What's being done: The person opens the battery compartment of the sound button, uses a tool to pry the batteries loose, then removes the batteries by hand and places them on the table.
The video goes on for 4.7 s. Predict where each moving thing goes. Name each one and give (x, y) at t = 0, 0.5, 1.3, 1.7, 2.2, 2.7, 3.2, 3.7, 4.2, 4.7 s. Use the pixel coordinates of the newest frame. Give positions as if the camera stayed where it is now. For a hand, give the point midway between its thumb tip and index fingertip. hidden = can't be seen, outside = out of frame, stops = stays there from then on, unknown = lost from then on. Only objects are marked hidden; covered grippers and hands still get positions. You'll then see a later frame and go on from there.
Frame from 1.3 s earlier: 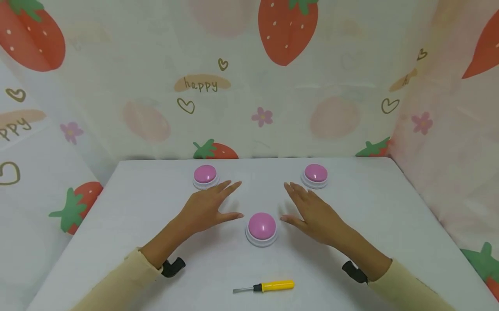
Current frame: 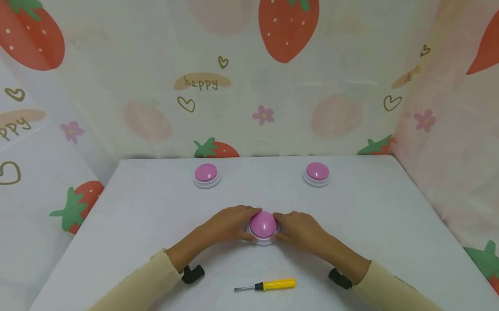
pink and white sound button: (264, 228) (263, 227) (258, 219) (258, 216) (259, 214) (259, 214) (262, 218) (262, 215) (262, 216) (263, 221)
left hand: (256, 221) (257, 222) (252, 211) (250, 210) (250, 213) (248, 212) (252, 212) (251, 206) (250, 211) (252, 213)
right hand: (269, 224) (269, 222) (260, 212) (263, 211) (264, 209) (264, 209) (265, 205) (264, 204) (265, 204) (265, 209)

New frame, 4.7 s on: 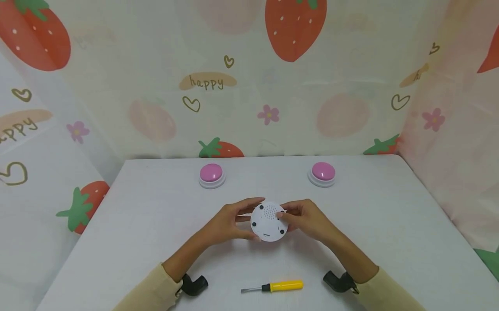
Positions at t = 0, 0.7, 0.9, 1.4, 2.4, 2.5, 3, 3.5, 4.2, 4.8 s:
pink and white sound button: (269, 221) (268, 227) (267, 228) (264, 228) stops
left hand: (258, 214) (261, 220) stops
right hand: (271, 210) (270, 214) (268, 216) (268, 217) (262, 230) (262, 230) (260, 229) (262, 235) stops

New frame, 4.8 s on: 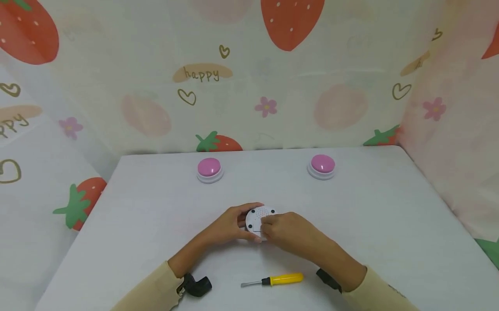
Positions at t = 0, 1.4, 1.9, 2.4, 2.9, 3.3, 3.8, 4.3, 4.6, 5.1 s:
white battery cover: (257, 227) (259, 226) (275, 214) (311, 210) (336, 204) (357, 202) (357, 204) (356, 206) (358, 206) (361, 207)
right hand: (262, 230) (268, 224) (278, 217) (307, 209) (332, 203) (353, 201) (356, 203) (354, 206) (337, 207) (291, 237)

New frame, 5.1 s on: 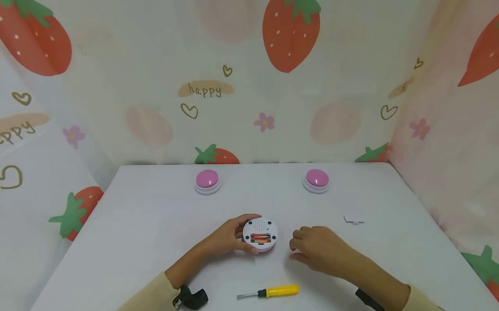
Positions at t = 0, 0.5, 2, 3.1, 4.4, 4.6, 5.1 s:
yellow-handled screwdriver: (270, 292) (268, 293) (287, 221) (287, 218) stops
right hand: (287, 248) (269, 281) (284, 221) (282, 218) (281, 214) stops

